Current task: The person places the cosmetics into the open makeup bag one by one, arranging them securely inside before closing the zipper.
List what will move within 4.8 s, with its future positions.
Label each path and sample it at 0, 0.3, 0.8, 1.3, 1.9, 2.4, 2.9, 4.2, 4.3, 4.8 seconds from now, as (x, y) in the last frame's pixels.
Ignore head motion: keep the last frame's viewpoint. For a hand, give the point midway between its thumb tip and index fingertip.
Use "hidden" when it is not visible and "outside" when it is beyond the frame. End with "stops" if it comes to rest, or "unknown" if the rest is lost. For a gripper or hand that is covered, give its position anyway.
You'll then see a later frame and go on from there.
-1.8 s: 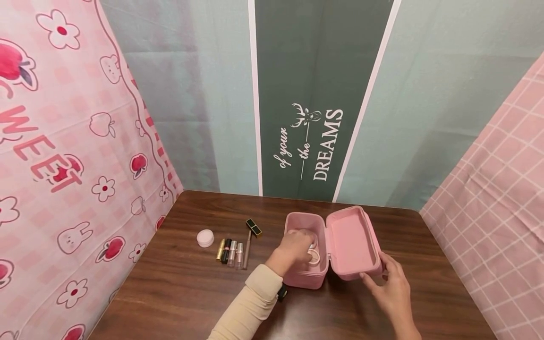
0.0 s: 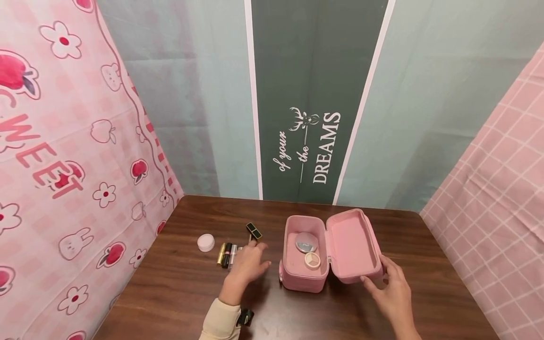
left hand: (273, 258) (266, 259) (253, 260) (242, 259) (232, 260) (225, 257) (219, 252) (207, 246) stops

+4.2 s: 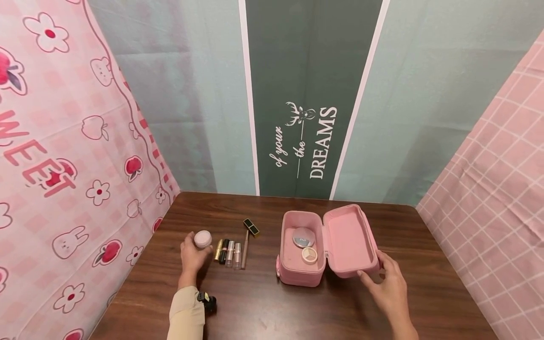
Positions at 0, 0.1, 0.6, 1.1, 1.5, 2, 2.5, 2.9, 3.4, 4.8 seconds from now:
round pale pink jar: (203, 239) (203, 239) (203, 239) (203, 238) (203, 239) (205, 237) (207, 239) (209, 241) (217, 245) (243, 237)
left hand: (204, 243) (204, 243) (203, 240) (204, 241) (205, 243) (207, 241) (208, 243) (211, 246) (220, 249) (246, 241)

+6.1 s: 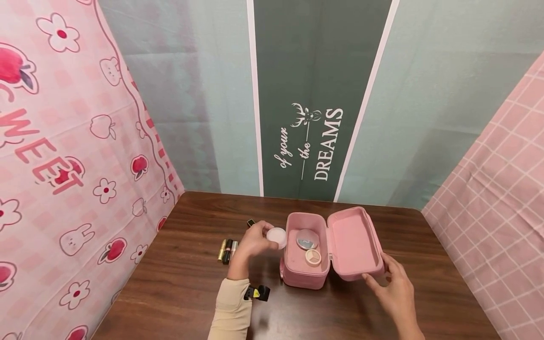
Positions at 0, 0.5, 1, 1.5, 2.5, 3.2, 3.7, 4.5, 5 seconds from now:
round pale pink jar: (276, 238) (282, 237) (289, 238) (298, 240) (308, 246) (313, 259) (312, 264) stops
left hand: (281, 241) (287, 242) (293, 243) (302, 246) (307, 254) (312, 262) (312, 267) (315, 269) (317, 264)

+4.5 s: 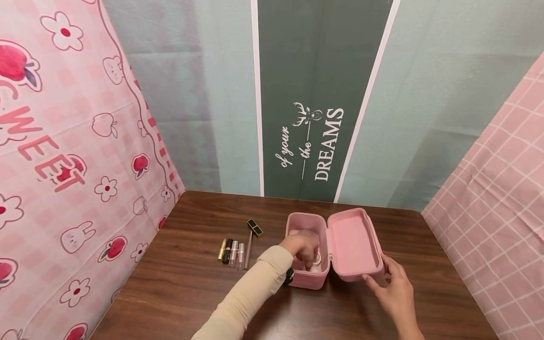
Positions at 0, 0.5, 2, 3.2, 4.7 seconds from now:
left hand: (315, 269) (317, 264) (301, 261) (274, 257) (265, 235)

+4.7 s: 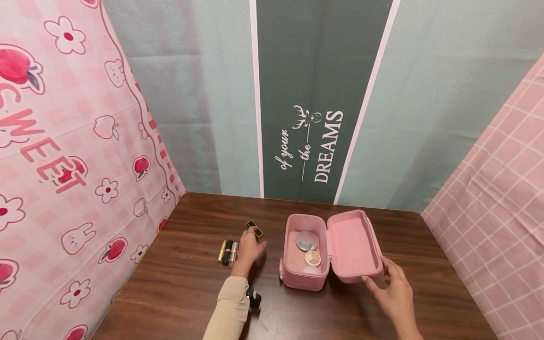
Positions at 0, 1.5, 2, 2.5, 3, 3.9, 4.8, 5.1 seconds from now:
black and gold rectangular lipstick: (255, 230) (255, 228) (256, 228) (255, 231) (257, 234) (266, 232) (277, 228) (282, 228)
left hand: (265, 237) (262, 236) (261, 235) (259, 237) (261, 245) (269, 242) (281, 238) (285, 237)

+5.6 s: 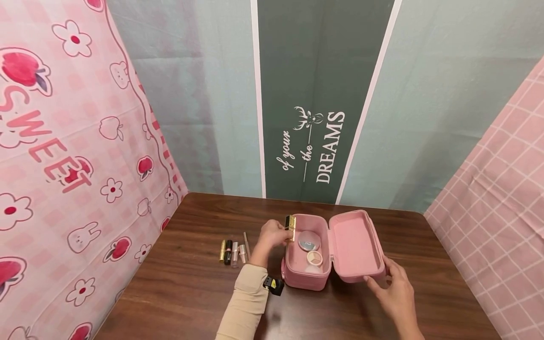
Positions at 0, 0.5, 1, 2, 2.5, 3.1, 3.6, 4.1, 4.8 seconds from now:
black and gold rectangular lipstick: (290, 227) (295, 228) (298, 232) (299, 248) (299, 251) (293, 264) stops
left hand: (294, 239) (299, 238) (302, 241) (308, 248) (309, 249) (309, 250) (309, 253) (303, 250) (288, 261)

